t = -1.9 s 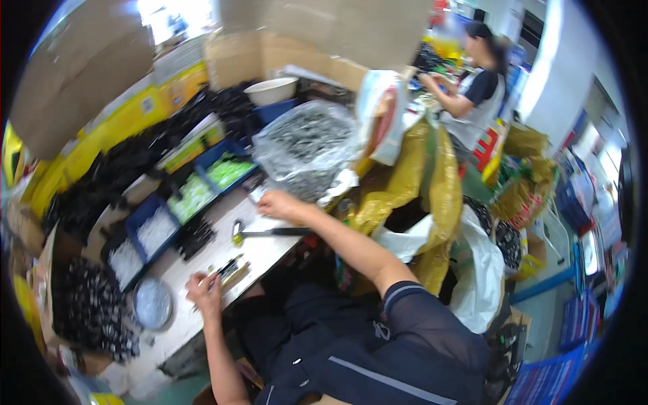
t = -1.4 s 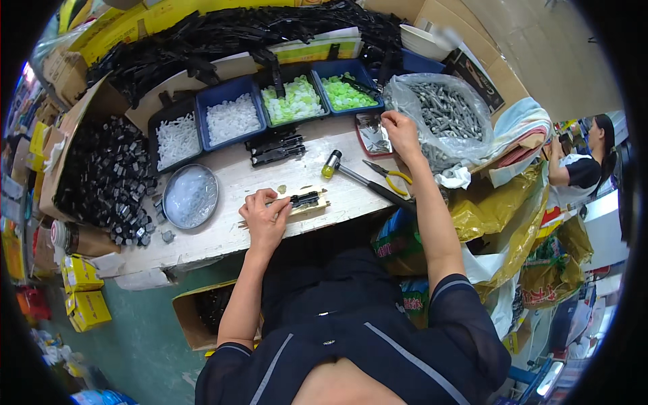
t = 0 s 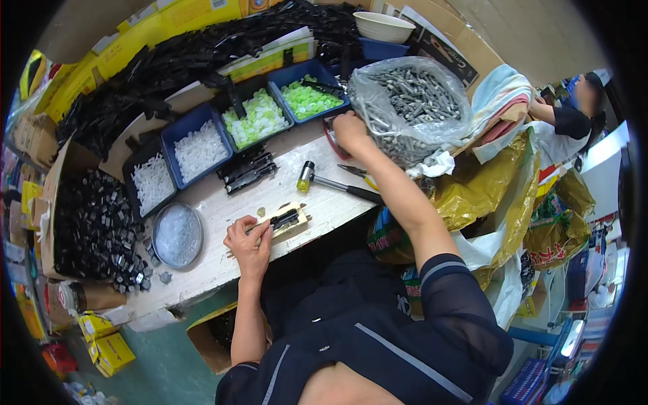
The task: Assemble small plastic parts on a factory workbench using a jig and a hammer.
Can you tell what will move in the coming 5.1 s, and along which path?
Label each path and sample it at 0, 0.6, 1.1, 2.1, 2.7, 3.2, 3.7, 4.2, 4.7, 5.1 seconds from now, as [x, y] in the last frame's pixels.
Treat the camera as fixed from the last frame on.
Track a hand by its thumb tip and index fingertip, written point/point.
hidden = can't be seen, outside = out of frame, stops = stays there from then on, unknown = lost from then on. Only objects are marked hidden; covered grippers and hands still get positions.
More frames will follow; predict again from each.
small grey rod: hidden hidden hidden [338, 151] [316, 176] [244, 219] [245, 227] [291, 206] [284, 217] [284, 216]
left hand: [270, 231]/[268, 223] [271, 232]/[268, 225] [162, 193]/[160, 190] [182, 219]/[180, 214] [181, 220]/[179, 216] [216, 228]/[217, 222] [229, 227]/[231, 222] [261, 232]/[254, 223] [275, 229]/[266, 216] [275, 228]/[266, 217]
right hand: [343, 129]/[343, 125] [403, 80]/[404, 83] [415, 94]/[414, 85] [344, 155]/[342, 149] [320, 182]/[319, 173] [256, 222]/[249, 213] [263, 224]/[254, 223] [301, 207]/[297, 197] [296, 213]/[291, 205] [295, 212]/[290, 205]

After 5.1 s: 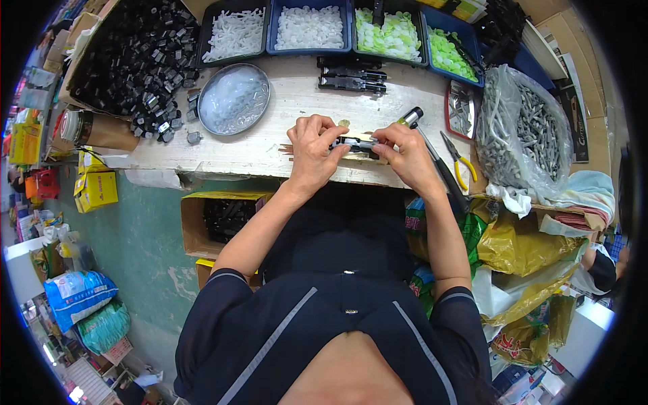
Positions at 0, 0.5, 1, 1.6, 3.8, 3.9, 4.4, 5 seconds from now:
yellow-faced hammer with black grip: [434, 156] [434, 156] [434, 156] [434, 156] [434, 156] [434, 156] [428, 144] [410, 163]
black plastic cover strip: [464, 54] [464, 54] [464, 54] [464, 54] [329, 141] [329, 140] [352, 144] [352, 144]
left hand: [346, 149]/[346, 133] [347, 150]/[346, 134] [346, 149]/[347, 145] [347, 146]/[348, 144] [312, 149]/[308, 123] [320, 150]/[323, 125] [317, 148]/[345, 137] [320, 147]/[348, 143]
right hand: [378, 147]/[377, 137] [375, 149]/[376, 141] [383, 151]/[375, 141] [389, 156]/[373, 147] [347, 152]/[339, 130] [345, 153]/[339, 132] [427, 142]/[434, 125] [402, 155]/[405, 151]

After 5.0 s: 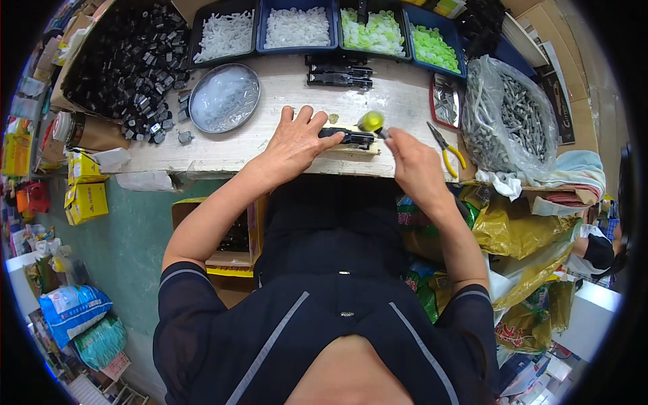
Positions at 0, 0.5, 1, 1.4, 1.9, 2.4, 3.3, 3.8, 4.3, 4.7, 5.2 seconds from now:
yellow-faced hammer with black grip: [400, 150] [403, 166] [376, 129] [350, 138] [412, 134] [408, 124] stops
black plastic housing: [347, 140] [347, 140] [347, 140] [347, 140] [344, 139] [341, 92] stops
black plastic cover strip: [346, 136] [346, 136] [346, 136] [346, 136] [342, 136] [340, 89] [335, 89] stops
black plastic housing: hidden hidden hidden hidden hidden hidden hidden hidden hidden [364, 9] [349, 118]
long black plastic strip: hidden hidden hidden hidden hidden hidden outside [287, 14] stops
long black plastic strip: hidden hidden hidden hidden hidden hidden hidden [336, 7] [342, 22] [352, 24] [365, 28]
left hand: [310, 140]/[338, 136] [309, 141]/[338, 132] [309, 142]/[324, 109] [309, 152]/[290, 113] [320, 145]/[327, 117] [318, 99]/[323, 93] [197, 145]/[181, 132] [192, 139]/[182, 131] [194, 139]/[185, 130] [197, 142]/[187, 130] [185, 140]/[179, 134]
right hand: [392, 144]/[394, 140] [378, 145]/[384, 144] [356, 127]/[362, 127] [331, 118]/[337, 118] [397, 116]/[401, 115] [397, 70]/[386, 55] outside [347, 16]/[352, 6] [364, 30]/[363, 19] [369, 18]/[371, 5] [347, 126]/[344, 115]

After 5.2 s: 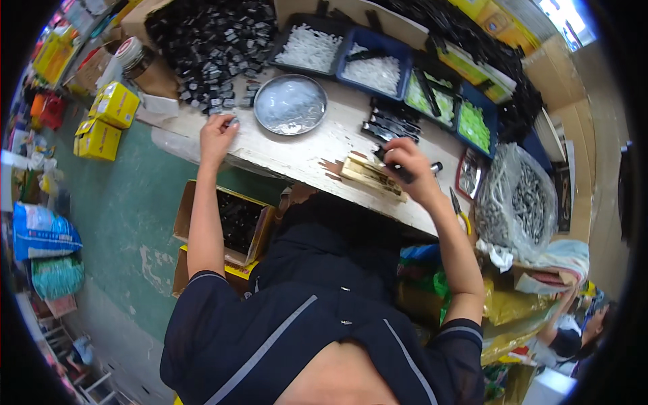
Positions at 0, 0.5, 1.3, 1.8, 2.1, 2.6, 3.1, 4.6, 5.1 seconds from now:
small black and silver cap: [232, 122] [234, 122] [311, 147] [367, 168] [365, 168] stops
black plastic housing: [395, 166] [380, 163] [368, 170] [373, 174] [371, 174] [370, 173] [370, 173] [380, 177] [380, 177]
left hand: [237, 127]/[233, 118] [236, 126]/[233, 117] [306, 154]/[307, 140] [356, 175]/[363, 164] [355, 168]/[355, 165] [352, 167]/[351, 163] [375, 80]/[370, 71] [344, 130]/[348, 122] [355, 165]/[360, 160]
right hand: [390, 171]/[392, 161] [394, 179]/[384, 166] [362, 187]/[360, 166] [375, 176]/[375, 167] [373, 176]/[374, 167] [371, 175]/[373, 168] [369, 177]/[372, 169] [418, 169]/[417, 161] [461, 168]/[460, 166]

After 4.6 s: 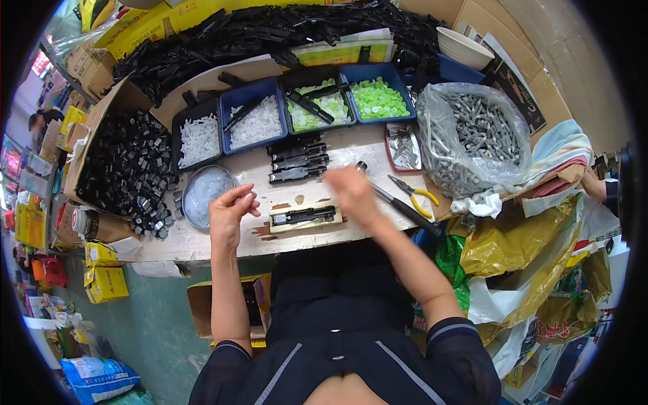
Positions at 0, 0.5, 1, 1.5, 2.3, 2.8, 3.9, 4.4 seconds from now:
small white plastic wheel: hidden hidden [303, 227] [312, 241] [300, 237] [293, 227] hidden hidden
left hand: [251, 195]/[252, 186] [277, 218]/[281, 210] [305, 231]/[306, 221] [314, 244]/[309, 220] [300, 241]/[300, 229] [293, 231]/[296, 221] [297, 209]/[290, 204] [311, 114]/[308, 113]
right hand: [337, 184]/[331, 177] [394, 144]/[393, 142] [383, 158]/[380, 155] [316, 232]/[312, 228] [314, 230]/[311, 227] [300, 227]/[300, 224] [328, 198]/[330, 194] [341, 208]/[343, 206]

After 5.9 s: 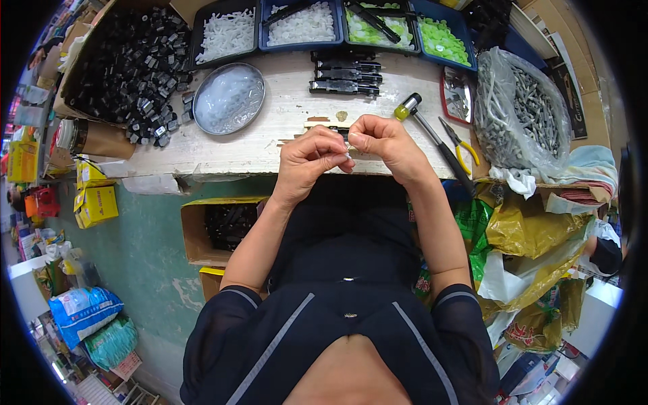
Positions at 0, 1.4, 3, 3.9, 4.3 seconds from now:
left hand: [343, 157]/[344, 152] [341, 148]/[345, 145] [435, 52]/[431, 48] [433, 47]/[430, 44] [424, 90]/[427, 82]
right hand: [348, 137]/[352, 143] [351, 138]/[349, 138] [451, 105]/[452, 103] [460, 96]/[457, 89] [451, 97]/[444, 90]

